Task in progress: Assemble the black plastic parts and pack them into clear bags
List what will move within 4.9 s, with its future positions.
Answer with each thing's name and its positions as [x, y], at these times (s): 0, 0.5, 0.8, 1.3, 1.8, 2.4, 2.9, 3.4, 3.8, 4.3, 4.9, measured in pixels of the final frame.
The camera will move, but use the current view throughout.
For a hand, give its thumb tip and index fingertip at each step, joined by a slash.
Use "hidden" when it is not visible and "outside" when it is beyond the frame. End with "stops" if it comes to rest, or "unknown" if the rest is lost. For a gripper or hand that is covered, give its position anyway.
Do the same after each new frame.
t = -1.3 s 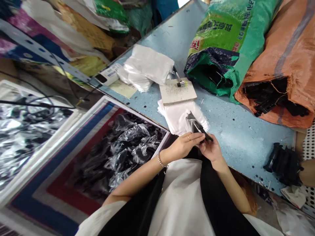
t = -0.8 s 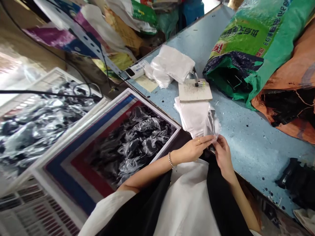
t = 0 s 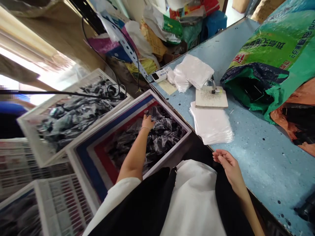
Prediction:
black plastic part pair: hidden hidden hidden [287, 145] [275, 168] [264, 166] [253, 162] [254, 162] [254, 151] [244, 157] hidden
black plastic part pair: hidden hidden hidden [297, 153] [303, 161] [295, 161] [295, 161] [295, 161] [295, 161] [286, 159] [309, 169]
left hand: [158, 120]/[155, 116] [246, 143]/[251, 141] outside [274, 137]/[287, 130] [288, 156]/[287, 157] [276, 164]/[270, 154] [273, 158]/[268, 155] [272, 161]/[265, 153] [268, 144]/[262, 143] [248, 150]/[247, 147] [289, 172]/[282, 159]
right hand: [220, 155]/[217, 151] [260, 154]/[255, 150] [306, 140]/outside [286, 155]/[297, 152] [287, 172]/[272, 162] [279, 166]/[275, 169] [268, 164]/[270, 167] [269, 162]/[271, 169] [256, 166]/[250, 168] [275, 160]/[268, 153] outside/[300, 171]

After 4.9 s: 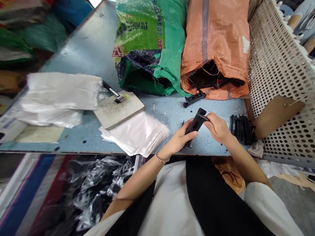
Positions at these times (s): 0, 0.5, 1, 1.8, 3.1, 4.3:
black plastic part pair: [195, 125] [181, 129] [178, 130] [174, 134] [184, 140] [184, 140]
black plastic part pair: [194, 99] [194, 99] [194, 99] [193, 99] [174, 120] [171, 125]
left hand: [198, 131]/[196, 121] [186, 123]/[185, 128] [183, 120]/[181, 128] [171, 127]/[173, 125] [178, 124]/[176, 115] [173, 122]/[168, 114]
right hand: [204, 121]/[205, 123] [179, 148]/[186, 147] [175, 147]/[184, 145] [193, 104]/[187, 98] [179, 136]/[183, 150] [181, 118]/[182, 121]

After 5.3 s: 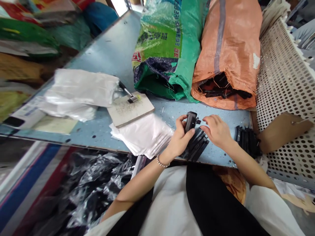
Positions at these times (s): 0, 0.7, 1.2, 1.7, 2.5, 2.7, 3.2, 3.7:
black plastic part pair: [190, 125] [189, 129] [189, 130] [189, 132] [187, 130] [186, 137] hidden hidden
left hand: [193, 129]/[187, 118] [191, 134]/[188, 126] [191, 135]/[186, 124] [189, 138]/[186, 127] [184, 135]/[182, 124] [181, 143]/[183, 128] [185, 136]/[186, 124] [183, 135]/[184, 122]
right hand: [202, 125]/[204, 124] [191, 131]/[200, 136] [194, 122]/[199, 136] [194, 132]/[196, 135] [189, 143]/[187, 135] [200, 132]/[196, 130] [185, 132]/[191, 135] [188, 131]/[190, 130]

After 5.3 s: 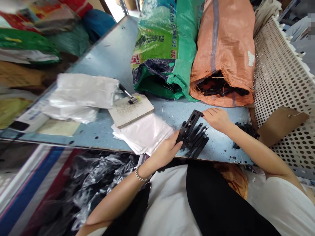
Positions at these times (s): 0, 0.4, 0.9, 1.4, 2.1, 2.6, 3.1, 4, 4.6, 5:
black plastic part pair: [189, 128] [185, 132] [174, 128] [186, 134] hidden hidden [185, 132] stops
black plastic part pair: hidden hidden hidden [212, 89] [191, 123] [180, 126] [164, 158] [163, 137] [151, 141] [152, 133]
clear plastic bag: hidden hidden hidden hidden hidden hidden hidden [147, 138] [143, 136] [154, 130]
left hand: [181, 141]/[184, 130] [177, 135]/[180, 126] [177, 122]/[178, 118] [184, 130]/[183, 120] [195, 116]/[196, 120] [181, 115]/[182, 122] [166, 136]/[178, 158] [147, 130]/[145, 133] [127, 137]/[131, 125] [158, 159]/[164, 146]
right hand: [203, 115]/[205, 116] [191, 139]/[192, 132] [204, 133]/[207, 127] [213, 97]/[211, 91] [196, 109]/[197, 110] [181, 143]/[185, 139] [177, 152]/[170, 144] [170, 141]/[164, 152] [160, 139]/[151, 155] [154, 155]/[155, 149]

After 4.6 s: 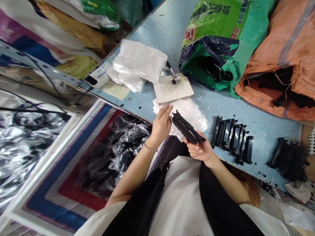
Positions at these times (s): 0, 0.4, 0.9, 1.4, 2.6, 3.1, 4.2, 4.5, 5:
black plastic part pair: [228, 134] [228, 134] [228, 134] [228, 134] [228, 134] [228, 134] [215, 134] [194, 131] [202, 123]
black plastic part pair: [218, 132] [218, 132] [219, 131] [212, 133] [196, 128] [171, 145] hidden hidden hidden
black plastic part pair: [187, 128] [192, 121] [116, 135] hidden hidden hidden hidden hidden hidden
clear plastic bag: [181, 121] [194, 120] [108, 135] hidden hidden hidden hidden hidden hidden
clear plastic bag: hidden hidden hidden [187, 124] [186, 125] [178, 141] hidden hidden hidden
clear plastic bag: hidden hidden hidden hidden hidden hidden [186, 122] [184, 127] [201, 120]
left hand: [168, 118]/[174, 107] [192, 149]/[202, 140] [129, 132]/[128, 126] [183, 121]/[181, 123] [179, 125]/[190, 114] [169, 154]/[176, 145] [179, 117]/[180, 118] [178, 120]/[185, 114] [198, 149]/[207, 139]
right hand: [194, 129]/[185, 142] [188, 143]/[188, 137] [214, 142]/[213, 136] [213, 143]/[219, 130] [198, 125]/[191, 131] [203, 152]/[198, 142] [212, 144]/[220, 132] [204, 136]/[196, 138] [199, 141]/[197, 134]

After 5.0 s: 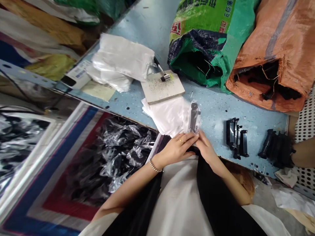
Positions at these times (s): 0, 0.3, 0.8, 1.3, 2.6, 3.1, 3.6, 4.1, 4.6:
black plastic part pair: [243, 143] [243, 143] [243, 143] [243, 143] [243, 143] [243, 143] [243, 143] [234, 135] [191, 129]
black plastic part pair: [232, 134] [232, 134] [212, 130] [220, 134] [185, 127] [165, 141] hidden hidden hidden
black plastic part pair: [193, 119] [149, 157] hidden hidden hidden hidden hidden hidden hidden
clear plastic bag: [193, 117] [150, 152] hidden hidden hidden hidden hidden hidden hidden
clear plastic bag: hidden hidden hidden [181, 122] [177, 124] [166, 133] hidden hidden hidden
clear plastic bag: hidden hidden hidden hidden hidden hidden hidden [183, 118] [175, 125]
left hand: [192, 147]/[200, 135] [143, 154]/[148, 148] [166, 127]/[166, 128] [175, 117]/[173, 118] [164, 118]/[172, 106] [169, 158]/[176, 147] [156, 145]/[159, 143] [182, 120]/[183, 121] [172, 112]/[172, 111]
right hand: [192, 138]/[190, 131] [215, 139]/[212, 130] [216, 138]/[206, 137] [221, 142]/[226, 133] [191, 125]/[180, 136] [181, 164]/[174, 145] [206, 147]/[202, 141] [230, 146]/[231, 142] [199, 131]/[189, 137]

